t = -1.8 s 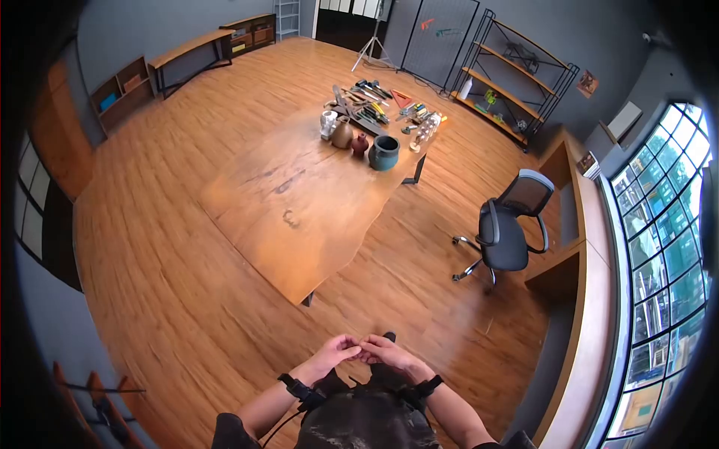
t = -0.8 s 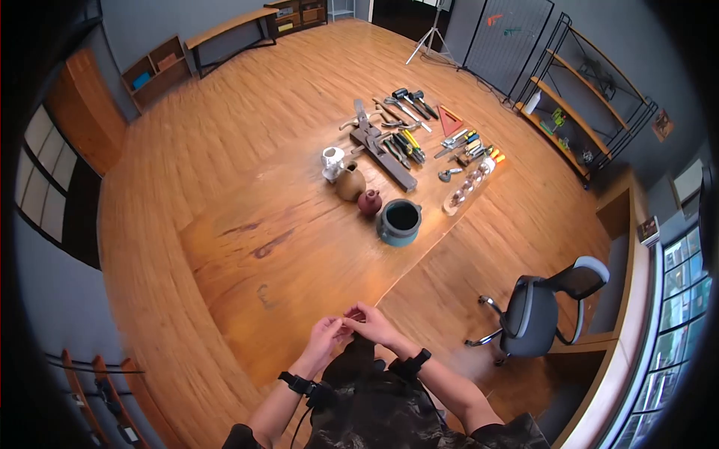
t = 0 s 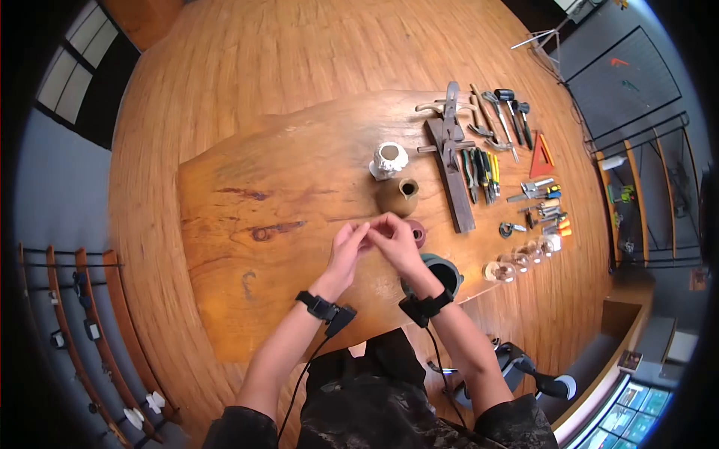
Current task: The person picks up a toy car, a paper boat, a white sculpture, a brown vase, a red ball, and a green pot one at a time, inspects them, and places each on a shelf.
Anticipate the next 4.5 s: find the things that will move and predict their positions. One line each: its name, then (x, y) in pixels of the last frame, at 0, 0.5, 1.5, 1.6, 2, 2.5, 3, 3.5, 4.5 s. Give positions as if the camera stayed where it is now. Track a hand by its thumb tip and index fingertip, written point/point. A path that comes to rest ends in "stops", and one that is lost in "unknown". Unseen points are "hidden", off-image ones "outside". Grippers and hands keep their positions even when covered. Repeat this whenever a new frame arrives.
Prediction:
white bust sculpture: (388, 161) (387, 160) (281, 289) (273, 335) outside outside (176, 436) (146, 415) (119, 386)
left hand: (364, 225)/(367, 225) (388, 148)/(375, 150) (292, 329)/(263, 304) (280, 368)/(255, 350) outside outside (171, 448)/(169, 445) (141, 427)/(140, 423) (112, 393)/(117, 392)
right hand: (368, 230)/(371, 228) (395, 150)/(399, 149) (304, 326)/(294, 301) (288, 370)/(278, 350) outside outside (167, 444)/(164, 437) (139, 423)/(137, 417) (113, 389)/(114, 387)

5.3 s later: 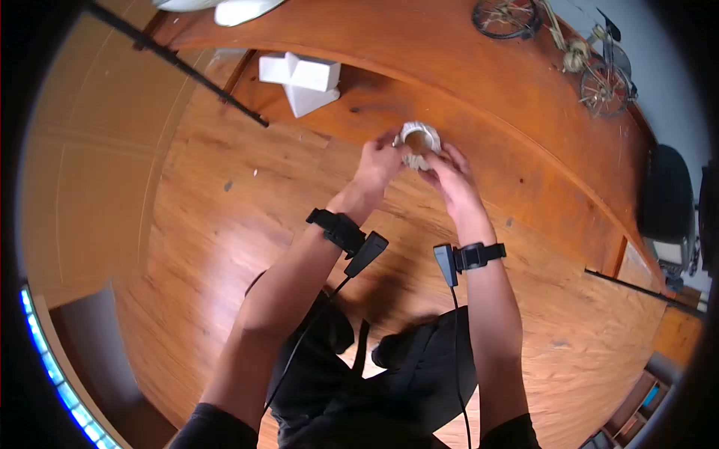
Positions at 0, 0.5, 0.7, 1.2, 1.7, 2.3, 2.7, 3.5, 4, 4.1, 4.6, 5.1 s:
white bust sculpture: (418, 145) (415, 114) (413, 114) (411, 109) (412, 104) (412, 104) (412, 105) (407, 112) stops
left hand: (406, 150)/(408, 133) (389, 128)/(391, 112) (386, 129)/(395, 115) (388, 126)/(395, 111) (395, 122)/(399, 104) (396, 122)/(397, 106) (395, 119)/(397, 107) (393, 134)/(399, 140) (385, 279)/(400, 282) (376, 316)/(394, 321) unknown
right hand: (426, 152)/(430, 143) (419, 117)/(424, 113) (416, 114)/(425, 113) (416, 108)/(424, 109) (418, 103)/(421, 102) (423, 104)/(428, 99) (425, 107)/(427, 102) (432, 123)/(432, 133) (408, 262)/(402, 268) (406, 296)/(400, 300) unknown

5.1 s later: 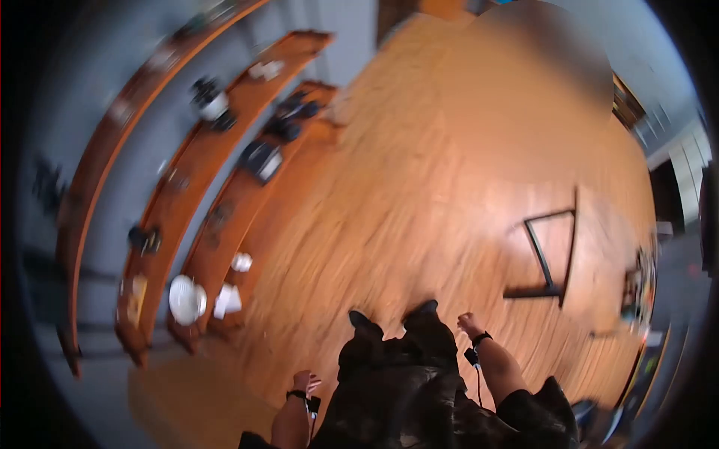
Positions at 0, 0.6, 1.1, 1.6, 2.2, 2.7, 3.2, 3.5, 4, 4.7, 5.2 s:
left hand: (308, 371)/(312, 373) (476, 282)/(469, 283) (548, 288)/(543, 288) (575, 296)/(572, 298) (599, 326)/(596, 327) (614, 337)/(611, 338) (627, 308)/(626, 310) (632, 293)/(631, 295) (627, 291)/(627, 291) (642, 288)/(642, 287) (631, 318)/(630, 316)
right hand: (457, 317)/(455, 321) (509, 371)/(504, 372) (509, 397)/(505, 396) (535, 393)/(530, 395) (577, 384)/(574, 384) (606, 377)/(615, 381) (644, 334)/(652, 327) (650, 301)/(656, 293) (645, 274)/(646, 271) (643, 270)/(642, 272) (643, 265)/(641, 267)

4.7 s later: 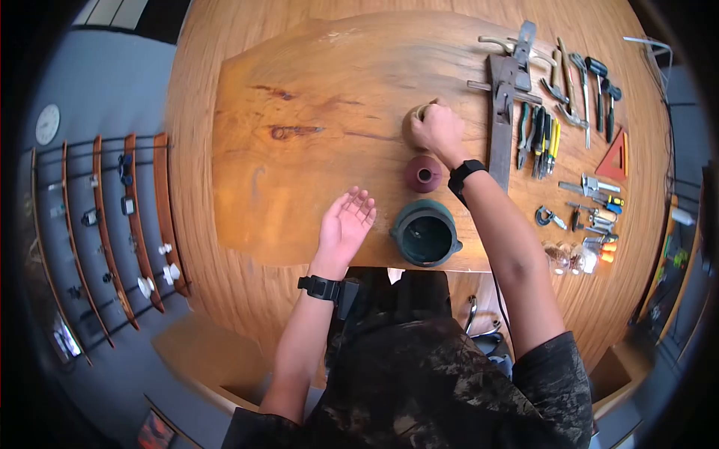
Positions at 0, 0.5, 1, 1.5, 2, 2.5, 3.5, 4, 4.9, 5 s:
brown vase: (419, 126) (401, 117) (212, 303) (258, 375) (236, 370) (193, 340) (139, 287) (125, 263) (128, 237) (131, 237)
left hand: (346, 196)/(355, 190) (283, 280)/(287, 273) (232, 341)/(241, 326) (256, 390)/(248, 378) (235, 382)/(229, 367) (185, 350)/(184, 337) (135, 291)/(136, 284) (119, 271)/(119, 262) (128, 247)/(128, 240) (131, 247)/(132, 240)
right hand: (417, 115)/(431, 118) (398, 105)/(412, 110) (194, 324)/(201, 320) (239, 396)/(236, 388) (211, 381)/(208, 382) (170, 344)/(166, 341) (121, 292)/(118, 288) (109, 265)/(109, 260) (116, 246)/(116, 242) (119, 247)/(119, 243)

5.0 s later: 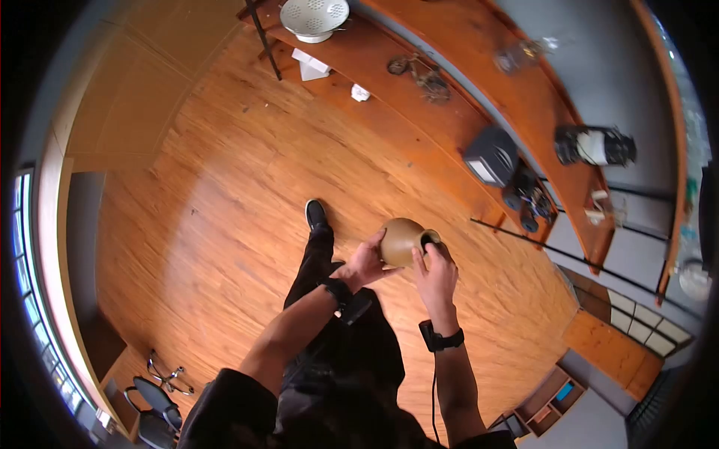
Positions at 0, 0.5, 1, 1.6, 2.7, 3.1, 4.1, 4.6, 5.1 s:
brown vase: (406, 241) (383, 167) (407, 133) (408, 129) (402, 126) stops
left hand: (382, 231)/(398, 235) (368, 161)/(378, 166) (397, 135)/(405, 137) (394, 133)/(402, 134) (386, 128)/(398, 130) (386, 126)/(399, 128) (386, 120)/(400, 124) (382, 122)/(388, 125) (388, 126)/(393, 130)
right hand: (417, 249)/(427, 250) (387, 161)/(392, 164) (410, 135)/(414, 135) (411, 130)/(415, 131) (406, 128)/(409, 128) (407, 126)/(410, 123) (407, 123)/(411, 120) (407, 125)/(415, 120) (393, 130)/(394, 130)

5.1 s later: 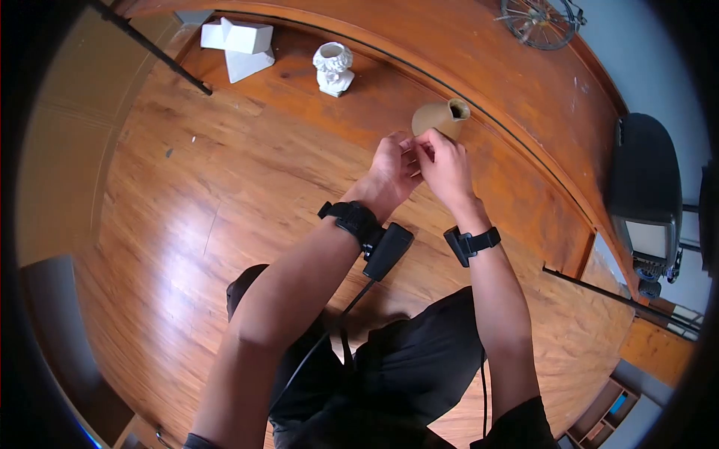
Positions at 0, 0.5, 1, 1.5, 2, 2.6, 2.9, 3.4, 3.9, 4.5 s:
left hand: (405, 134)/(421, 144) (261, 142)/(297, 128) (156, 398)/(148, 371) outside unknown
right hand: (419, 144)/(422, 142) (277, 156)/(289, 151) (158, 390)/(155, 384) outside unknown

